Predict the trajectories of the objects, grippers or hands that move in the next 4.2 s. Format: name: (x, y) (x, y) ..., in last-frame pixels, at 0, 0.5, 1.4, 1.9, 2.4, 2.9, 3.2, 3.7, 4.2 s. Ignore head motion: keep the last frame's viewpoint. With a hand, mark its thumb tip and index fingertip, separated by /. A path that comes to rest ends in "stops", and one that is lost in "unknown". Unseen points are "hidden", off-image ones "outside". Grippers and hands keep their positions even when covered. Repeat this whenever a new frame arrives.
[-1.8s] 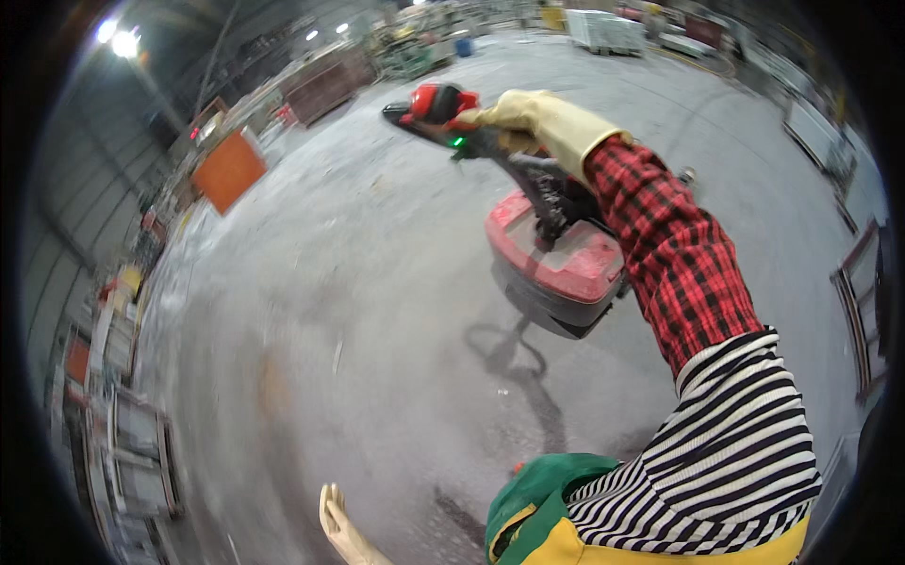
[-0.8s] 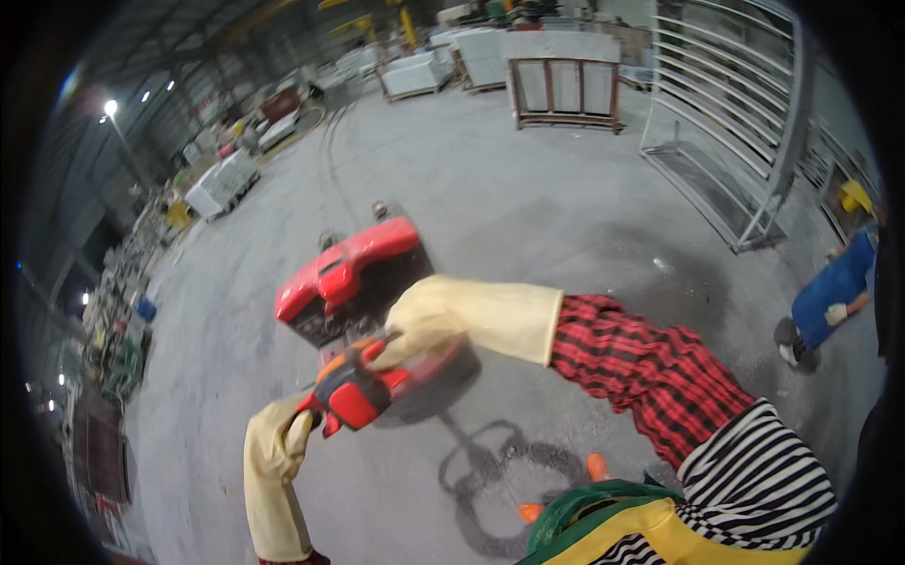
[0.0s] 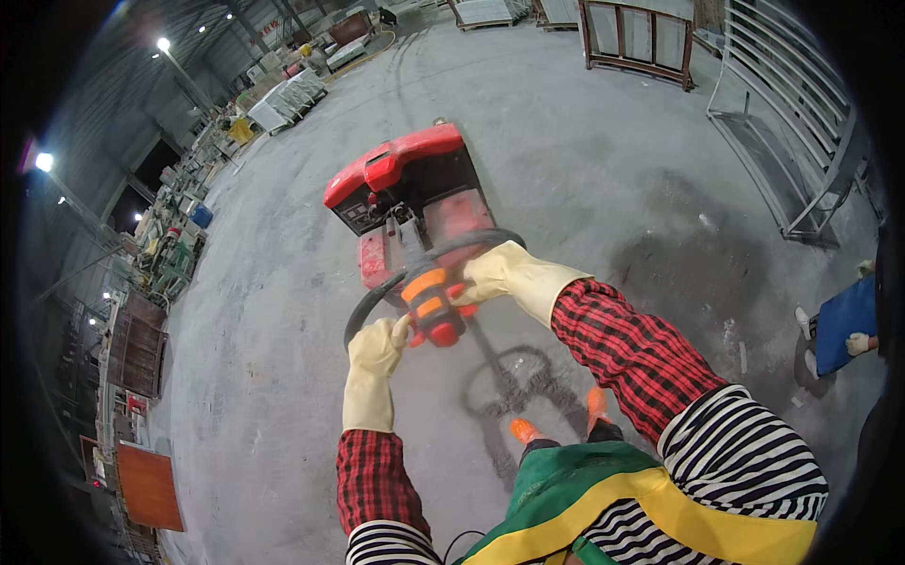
red electric pallet truck: (407, 209) (396, 219) (411, 214) (441, 218) (478, 312) (542, 439) (652, 392) (662, 300) (594, 245)
left hand: (409, 320)/(400, 335) (414, 345)/(385, 340) (397, 364)/(366, 356) (380, 396)/(351, 387) (413, 443)/(394, 433) outside outside outside (609, 418)/(600, 458)
right hand: (460, 307)/(481, 284) (466, 309)/(479, 284) (459, 329)/(466, 308) (442, 358)/(449, 340) (470, 542)/(499, 485) outside outside (684, 531)/(676, 480) (662, 308)/(647, 293)

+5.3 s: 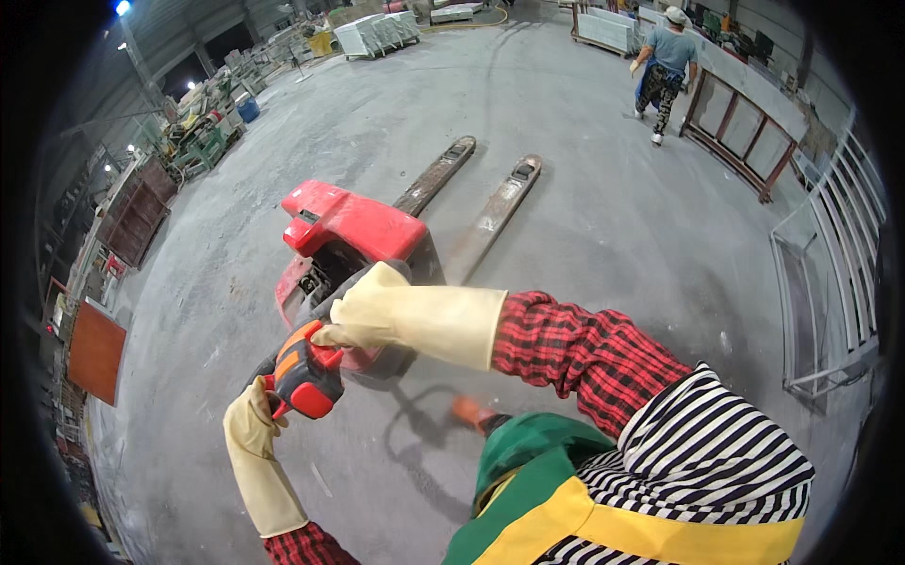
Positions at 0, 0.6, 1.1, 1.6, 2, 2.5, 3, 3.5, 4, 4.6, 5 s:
red electric pallet truck: (353, 266) (370, 242) (364, 237) (292, 269) (304, 239) (315, 237) (316, 238) (344, 228) (396, 207) (423, 161) (413, 138)
left hand: (256, 373)/(277, 393) (232, 354)/(252, 376) (219, 331)/(231, 331) (209, 310)/(206, 300) (242, 268)/(242, 260) (278, 278)/(290, 274) (279, 263)/(283, 274) (287, 237)/(287, 251) (318, 213)/(320, 216) (354, 156)/(358, 157) (372, 129)/(377, 124)
right hand: (356, 330)/(333, 339) (331, 342)/(305, 343) (257, 326)/(300, 364) (204, 339)/(248, 369) (242, 291)/(271, 316) (287, 312)/(308, 338) (308, 300)/(324, 321) (329, 293)/(335, 282) (316, 249)/(347, 267) (348, 188)/(368, 186) (361, 159)/(375, 167)

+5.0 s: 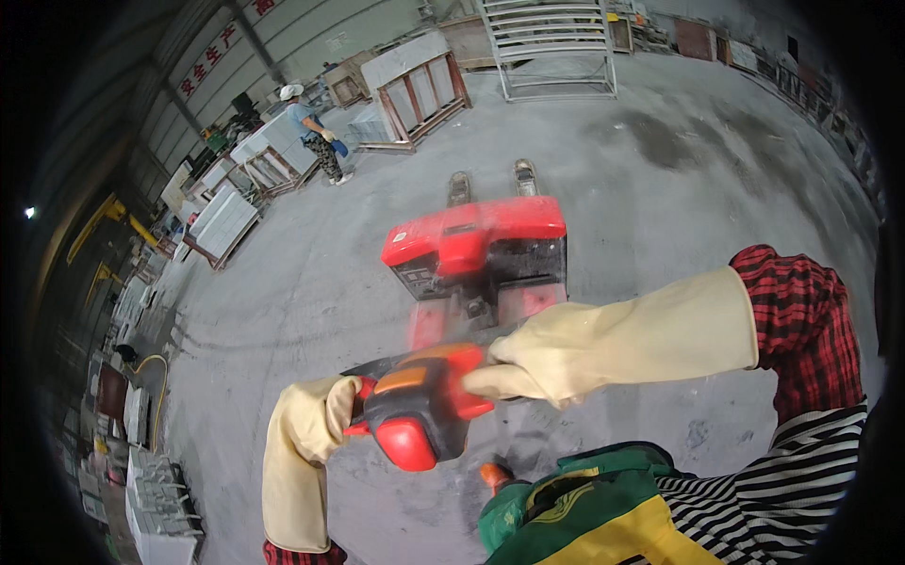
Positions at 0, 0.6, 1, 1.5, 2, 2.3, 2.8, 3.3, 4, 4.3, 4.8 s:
red electric pallet truck: (478, 280) (400, 349) (409, 350) (372, 350) (313, 322) (262, 332) (186, 358) (168, 377) (172, 400) (186, 371) (211, 350)
left hand: (365, 410)/(358, 395) (331, 421)/(332, 421) (311, 411)/(311, 400) (284, 388)/(301, 372) (277, 337)/(293, 321) (257, 356)/(260, 343) (193, 396)/(197, 384) (179, 420)/(180, 415) (148, 444)/(167, 443) (150, 431)/(170, 431) (162, 433)/(184, 434)
right hand: (506, 395)/(510, 378) (421, 472)/(421, 451) (358, 476)/(362, 461) (325, 443)/(331, 432) (292, 400)/(294, 383) (258, 415)/(263, 405) (195, 442)/(205, 452) (190, 484)/(198, 490) (218, 519)/(207, 508) (234, 513)/(233, 483) (243, 516)/(219, 482)

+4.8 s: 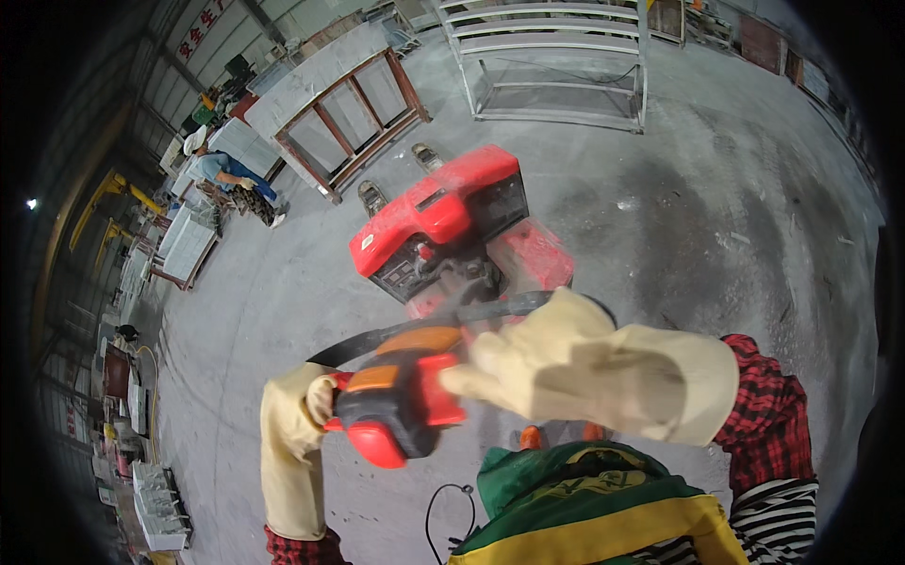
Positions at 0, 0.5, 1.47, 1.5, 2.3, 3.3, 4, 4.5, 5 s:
red electric pallet truck: (452, 251) (430, 196) (428, 94) (427, 89) (426, 86) (440, 103) (461, 121) stops
left hand: (335, 374)/(337, 385) (301, 284)/(297, 301) (452, 120)/(445, 140) (452, 117)/(444, 138) (450, 119)/(437, 142) (460, 136)/(441, 158) (433, 107)/(413, 91) (446, 103)/(405, 98) (415, 95)/(405, 117)
right hand: (505, 379)/(462, 368) (462, 291)/(433, 272) (512, 91)/(518, 99) (509, 89)/(516, 96) (497, 97)/(505, 96) (503, 112)/(515, 103) (458, 72)/(471, 81) (452, 71)/(465, 81) (461, 79)/(467, 89)

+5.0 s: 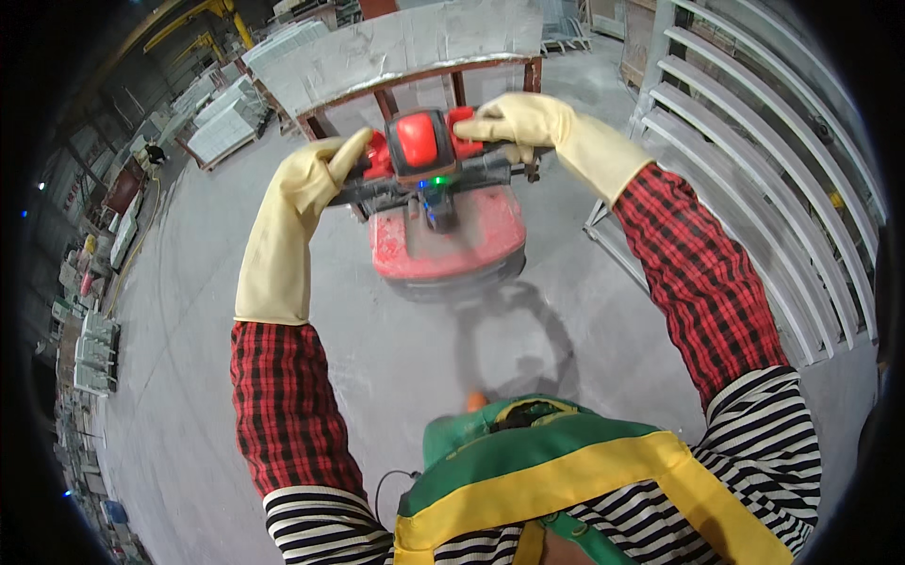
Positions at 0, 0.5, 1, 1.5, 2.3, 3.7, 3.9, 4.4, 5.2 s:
red electric pallet truck: (438, 201) (422, 178) (429, 171) (431, 161) (433, 155) (445, 158) (444, 149) (433, 151) (432, 156)
rust-brown metal rack with stone slabs: (410, 73) (410, 73) (416, 72) (423, 55) (423, 49) (445, 46) (438, 34) (420, 32) (418, 38)
left hand: (369, 141)/(359, 159) (410, 298)/(377, 290) (414, 344)/(423, 273) (397, 351)/(423, 289) (405, 333)/(429, 277) (410, 324)/(428, 267) (410, 326)/(424, 270) (408, 322)/(423, 284) (410, 317)/(425, 255)
right hand: (457, 135)/(479, 141) (489, 281)/(483, 239) (524, 317)/(470, 259) (518, 328)/(471, 268) (532, 302)/(479, 257) (530, 307)/(483, 254) (530, 306)/(478, 253) (526, 297)/(477, 249) (525, 299)/(476, 247)

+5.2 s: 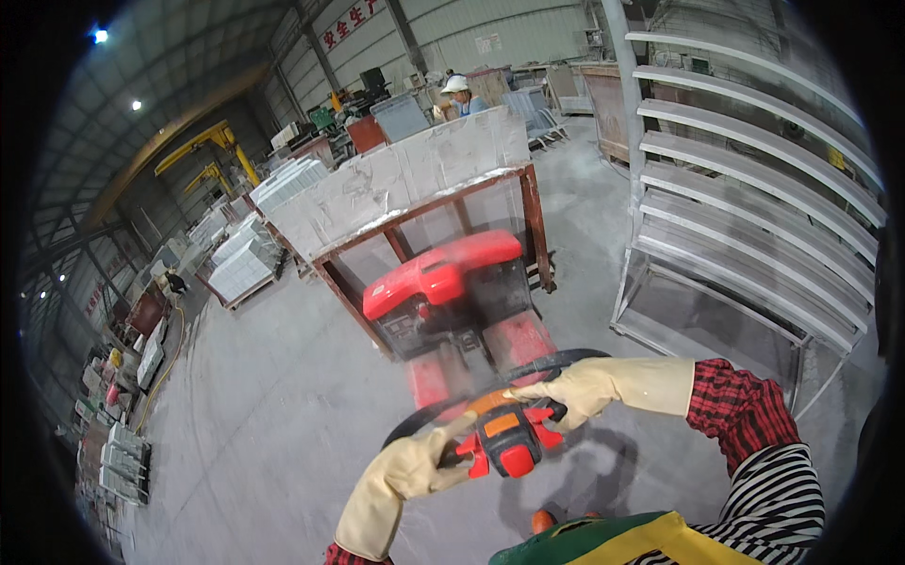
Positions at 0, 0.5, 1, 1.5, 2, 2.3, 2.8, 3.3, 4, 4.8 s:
red electric pallet truck: (455, 319) (461, 322) (510, 317) (534, 294) (540, 282) (550, 273) (568, 263) (568, 260) (566, 266) (547, 275)
rust-brown metal rack with stone slabs: (416, 209) (419, 215) (481, 212) (506, 189) (513, 181) (524, 175) (544, 170) (545, 173) (547, 177) (530, 177)
left hand: (462, 472)/(467, 416) (460, 447)/(442, 435) (522, 412)/(481, 433) (558, 400)/(534, 428) (599, 379)/(574, 416) (621, 370)/(599, 404) (599, 377)/(592, 406) (593, 377)/(593, 409) (591, 383)/(590, 409) (587, 389)/(568, 419)
right hand: (566, 434)/(513, 394) (545, 411)/(534, 386) (585, 376)/(589, 358) (620, 345)/(601, 355) (632, 326)/(617, 335) (642, 329)/(640, 308) (640, 321)/(637, 306) (637, 320)/(636, 304) (629, 324)/(628, 309) (618, 342)/(613, 325)

